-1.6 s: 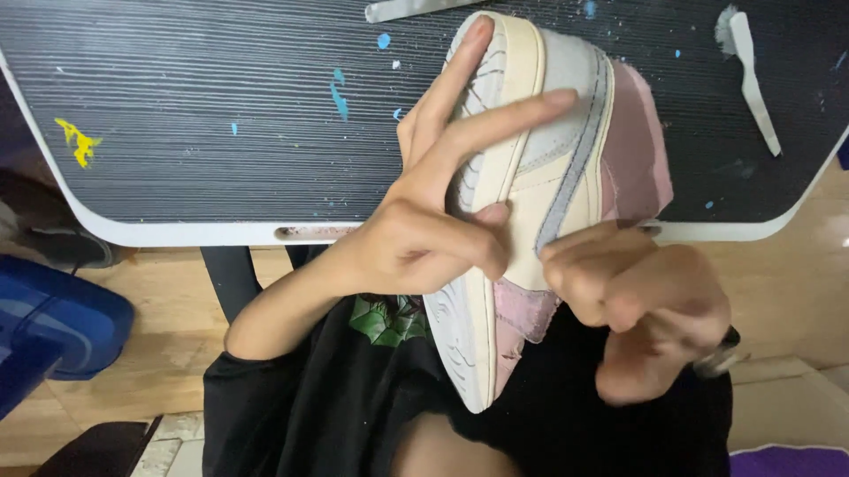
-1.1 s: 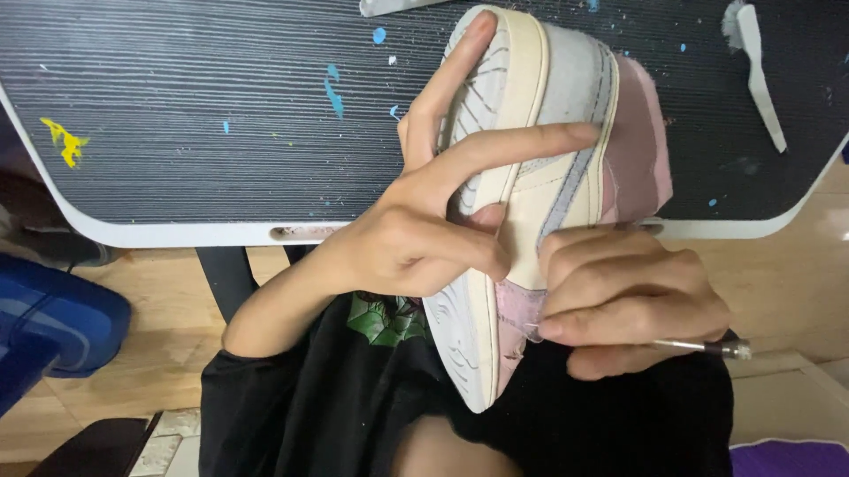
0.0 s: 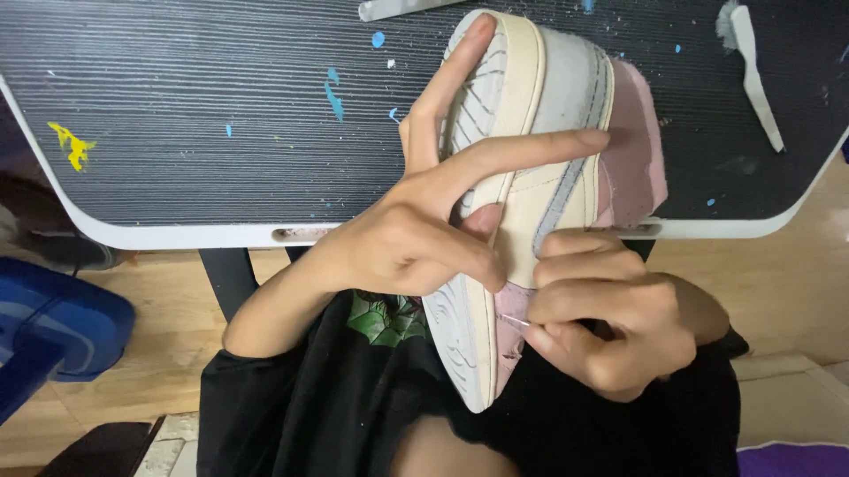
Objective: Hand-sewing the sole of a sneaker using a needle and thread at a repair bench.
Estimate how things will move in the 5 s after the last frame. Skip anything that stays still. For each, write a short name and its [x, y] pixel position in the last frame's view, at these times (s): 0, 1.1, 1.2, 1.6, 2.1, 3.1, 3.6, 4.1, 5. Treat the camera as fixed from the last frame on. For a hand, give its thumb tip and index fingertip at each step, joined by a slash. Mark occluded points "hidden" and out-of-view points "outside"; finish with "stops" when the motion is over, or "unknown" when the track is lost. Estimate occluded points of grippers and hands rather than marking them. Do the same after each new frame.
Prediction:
thin metal needle tool: [590, 338] [591, 344] [591, 344] [587, 343] [582, 343] [615, 334] [584, 345] [602, 342] [605, 349]
left hand: [498, 197]/[570, 201] [496, 207]/[534, 255] [494, 213]/[456, 274] [496, 215]/[455, 267] [495, 211]/[456, 261] [498, 210]/[487, 266] [501, 204]/[489, 262] stops
right hand: [526, 317]/[547, 334] [587, 419]/[523, 314] [589, 405]/[529, 318] [564, 399]/[523, 311] [563, 392]/[515, 313] [583, 353]/[541, 319] [558, 351]/[527, 319] [555, 353]/[526, 325] [560, 359]/[525, 336]

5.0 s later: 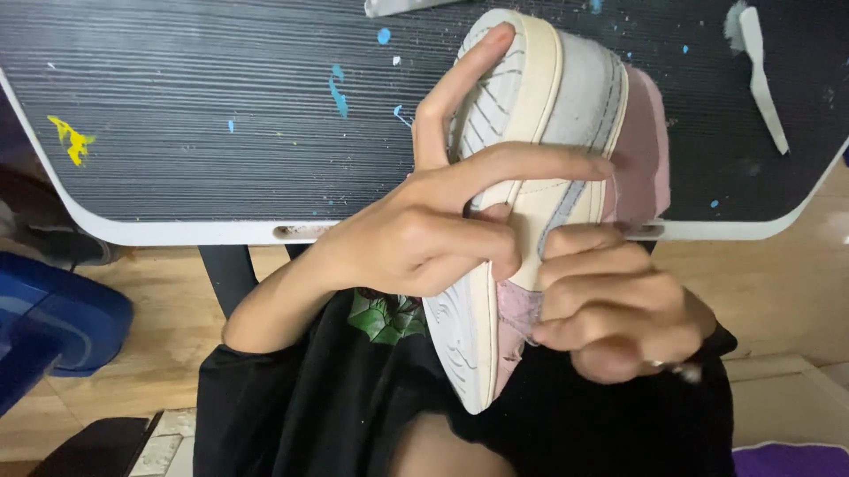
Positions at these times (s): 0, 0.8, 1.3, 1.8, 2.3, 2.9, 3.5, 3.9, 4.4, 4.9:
thin metal needle tool: [610, 352] [585, 362] [593, 357] [603, 352] [616, 353] [591, 340] [593, 344] [603, 333] [605, 330] [609, 329]
right hand: [566, 362]/[529, 339] [568, 378]/[524, 336] [583, 388]/[533, 337] [573, 376]/[526, 346] [572, 358]/[553, 343] [547, 319]/[552, 323] [539, 326]/[537, 316] [550, 289]/[552, 310] [544, 299]/[551, 312] [549, 300]/[550, 313]

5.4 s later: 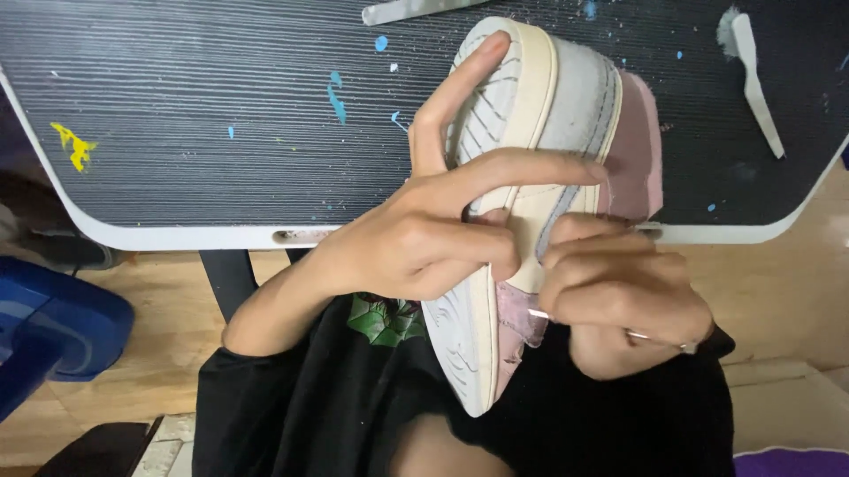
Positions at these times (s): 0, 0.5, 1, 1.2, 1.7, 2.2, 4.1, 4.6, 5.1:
thin metal needle tool: [612, 330] [613, 336] [609, 328] [594, 329] [598, 326] [596, 326] [612, 344] [599, 344] [600, 342]
right hand: [542, 306]/[546, 316] [545, 306]/[548, 316] [544, 309]/[546, 306] [544, 297]/[552, 308] [546, 282]/[555, 303] [552, 299]/[549, 304] [582, 312]/[585, 295] [557, 343]/[545, 333] [554, 340]/[552, 329]

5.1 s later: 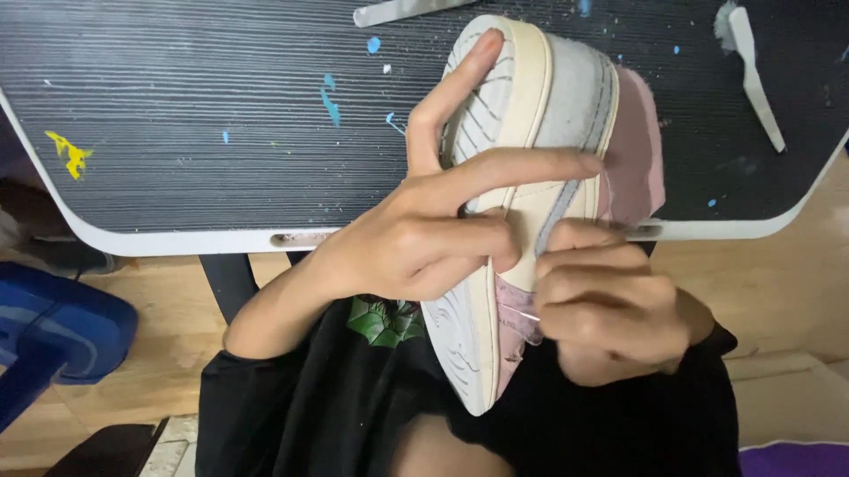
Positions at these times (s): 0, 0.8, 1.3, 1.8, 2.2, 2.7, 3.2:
thin metal needle tool: [598, 339] [615, 339] [614, 340] [609, 334] [596, 329] [603, 330] [605, 329]
right hand: [552, 337]/[551, 326] [597, 332]/[580, 294] [561, 342]/[555, 329] [561, 326]/[552, 326] [541, 303]/[545, 314] [557, 316]/[548, 317] [553, 305]/[550, 315]

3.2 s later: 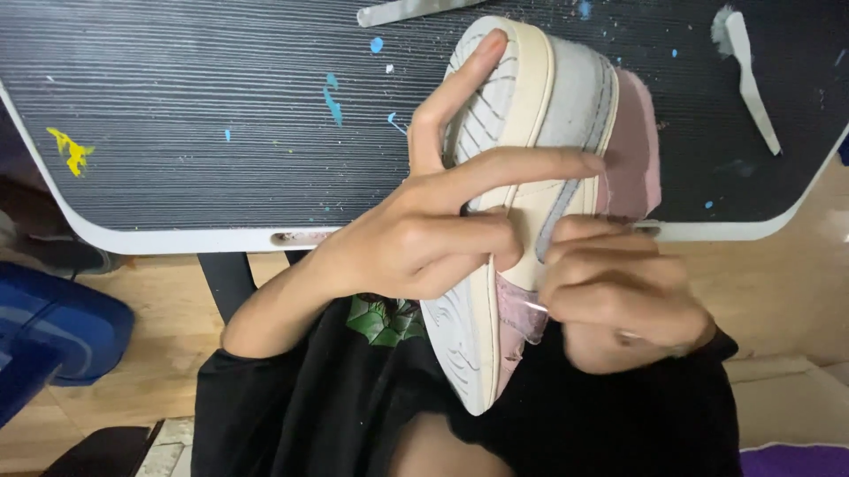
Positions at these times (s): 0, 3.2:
right hand: [554, 303]/[550, 314] [598, 364]/[568, 342]

